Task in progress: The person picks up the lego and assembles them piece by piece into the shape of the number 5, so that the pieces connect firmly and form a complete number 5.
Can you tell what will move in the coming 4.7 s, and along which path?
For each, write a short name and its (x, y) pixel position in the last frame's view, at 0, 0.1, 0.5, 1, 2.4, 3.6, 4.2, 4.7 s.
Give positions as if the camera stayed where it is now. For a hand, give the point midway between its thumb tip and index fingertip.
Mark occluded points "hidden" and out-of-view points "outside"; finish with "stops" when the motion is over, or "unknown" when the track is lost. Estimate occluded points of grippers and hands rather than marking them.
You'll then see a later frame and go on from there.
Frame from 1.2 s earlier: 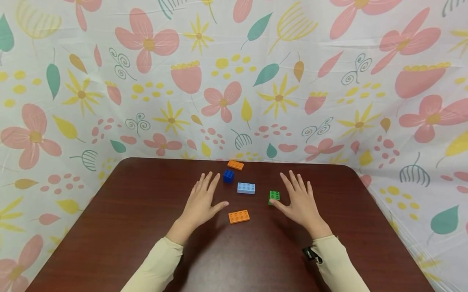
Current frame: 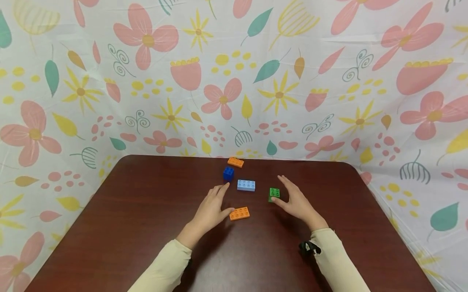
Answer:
green square lego brick: (274, 195) (274, 195) (274, 195) (274, 195) (274, 195) (271, 194) (263, 194) (256, 196)
left hand: (240, 196) (239, 197) (241, 202) (243, 205) (244, 216) (241, 213) (238, 210) (238, 210)
right hand: (282, 189) (282, 189) (282, 189) (281, 191) (282, 193) (280, 193) (272, 193) (264, 194)

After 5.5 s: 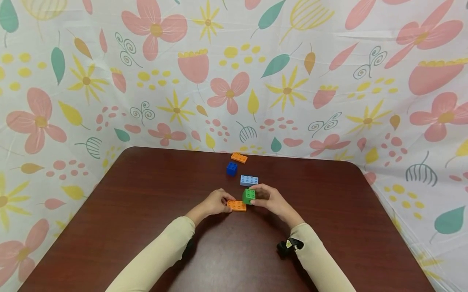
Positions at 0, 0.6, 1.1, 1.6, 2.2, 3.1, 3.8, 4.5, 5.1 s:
right hand: (257, 195) (252, 198) stops

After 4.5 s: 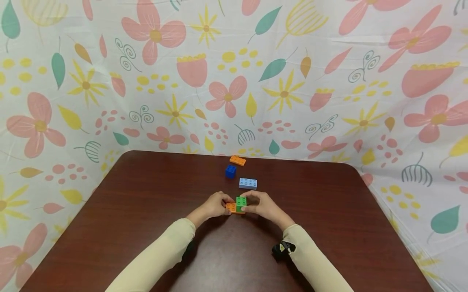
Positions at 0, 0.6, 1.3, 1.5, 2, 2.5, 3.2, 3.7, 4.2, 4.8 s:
left hand: (240, 209) (240, 209) (240, 204) (240, 201) (240, 191) (246, 184) (252, 182) (254, 183) (251, 183) (248, 182)

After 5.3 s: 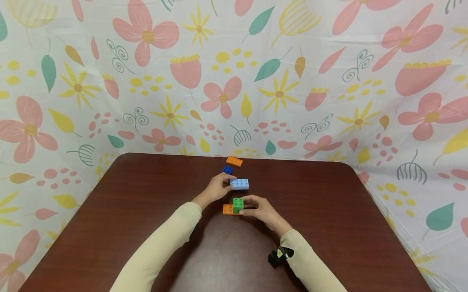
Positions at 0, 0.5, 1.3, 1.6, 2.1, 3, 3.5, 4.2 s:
light blue long lego brick: (239, 184) (234, 184) (226, 183) (225, 187) (222, 192) (227, 197) (230, 198) (231, 200)
left hand: (242, 182) (237, 183) (231, 184) (229, 188) (225, 193) (230, 198) (233, 199) (236, 202)

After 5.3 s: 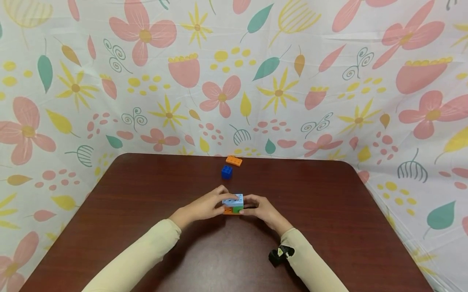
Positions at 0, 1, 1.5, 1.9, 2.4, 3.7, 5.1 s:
left hand: (240, 203) (242, 203) (242, 202) (242, 202) (241, 202) (243, 201) (228, 172)

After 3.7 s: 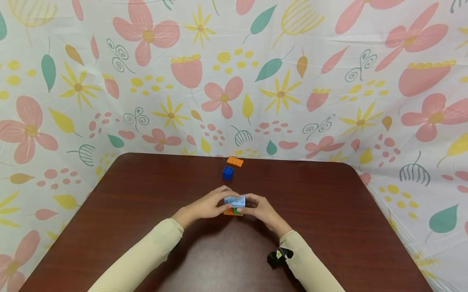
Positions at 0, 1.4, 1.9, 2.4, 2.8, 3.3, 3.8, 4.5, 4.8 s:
left hand: (244, 202) (230, 173) (233, 169) (236, 171) (235, 174) (235, 175) (234, 176) (231, 177) (230, 178)

